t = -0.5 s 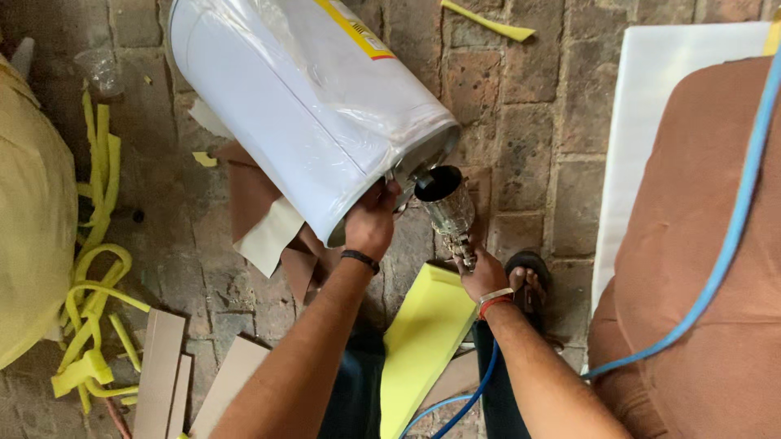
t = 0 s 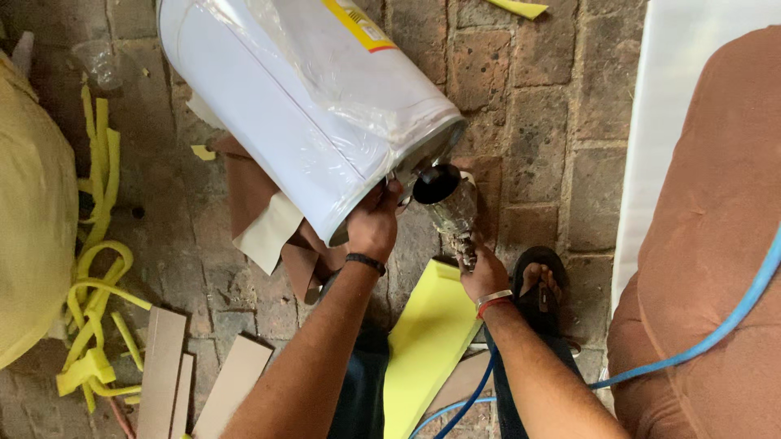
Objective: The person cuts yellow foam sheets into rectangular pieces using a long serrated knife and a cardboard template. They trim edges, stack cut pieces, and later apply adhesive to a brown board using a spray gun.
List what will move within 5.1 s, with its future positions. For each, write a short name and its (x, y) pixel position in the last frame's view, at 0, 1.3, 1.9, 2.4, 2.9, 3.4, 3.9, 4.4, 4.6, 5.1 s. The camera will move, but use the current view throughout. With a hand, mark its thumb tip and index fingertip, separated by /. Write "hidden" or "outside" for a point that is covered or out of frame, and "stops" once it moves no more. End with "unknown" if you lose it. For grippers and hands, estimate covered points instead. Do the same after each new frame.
large white metal adhesive can: (311, 107) (289, 67) outside outside outside outside hidden hidden hidden hidden
metal spray gun with cup: (449, 211) (418, 182) (336, 45) (312, 13) outside hidden hidden outside outside outside
blue spray gun air hose: (473, 396) (469, 382) (402, 303) (301, 330) (282, 401) outside outside outside outside outside
left hand: (395, 184)/(392, 180) (289, 92)/(303, 124) outside outside (291, 437)/(274, 364) outside outside unknown
right hand: (448, 243)/(467, 205) (420, 219)/(444, 172) (342, 111)/(366, 62) (292, 88)/(320, 49) outside unknown

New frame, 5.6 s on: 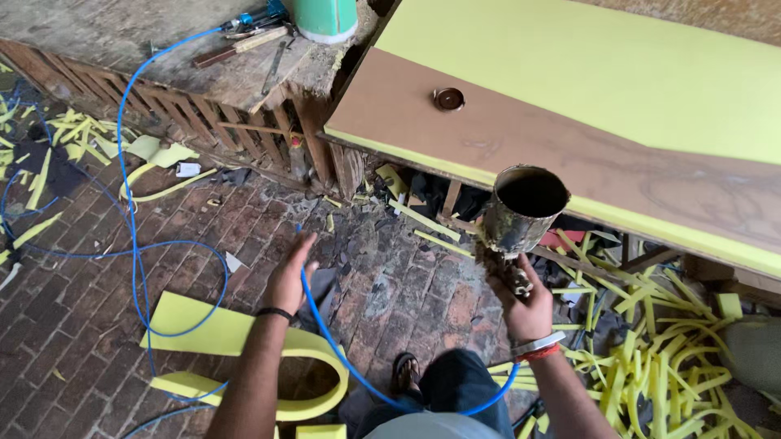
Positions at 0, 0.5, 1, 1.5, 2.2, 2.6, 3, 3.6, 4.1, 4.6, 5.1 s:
metal spray gun with cup: (520, 222) (521, 144) (513, 159) (506, 172) (508, 176) (534, 200) (526, 214) (511, 211) (510, 207) (506, 192) (500, 183)
blue spray gun air hose: (348, 366) (386, 241) (408, 191) (409, 179) (423, 186) (462, 223) (470, 247) (454, 251) (454, 252) (450, 239) (441, 239)
round metal spray gun lid: (449, 99) (449, 99) (464, 101) (480, 104) (538, 75) (572, 127) (567, 148) (545, 155) (538, 158) (511, 163) (520, 146)
left hand: (310, 266)/(311, 240) (348, 206)/(342, 196) (479, 125)/(451, 102) (485, 97)/(484, 120) (525, 119)/(545, 95) (561, 165)/(572, 138) (563, 179)/(564, 153) (540, 181)/(539, 156) (533, 191)/(538, 160) (529, 154)/(543, 113) (549, 130)/(542, 104)
right hand: (494, 284)/(518, 255) (491, 186)/(508, 167) (486, 182)/(500, 172) (477, 189)/(491, 181) (488, 192)/(507, 177) (516, 222)/(535, 202) (516, 238)/(532, 213) (503, 240)/(520, 213) (501, 239)/(521, 213) (499, 225)/(515, 199) (493, 218)/(510, 196)

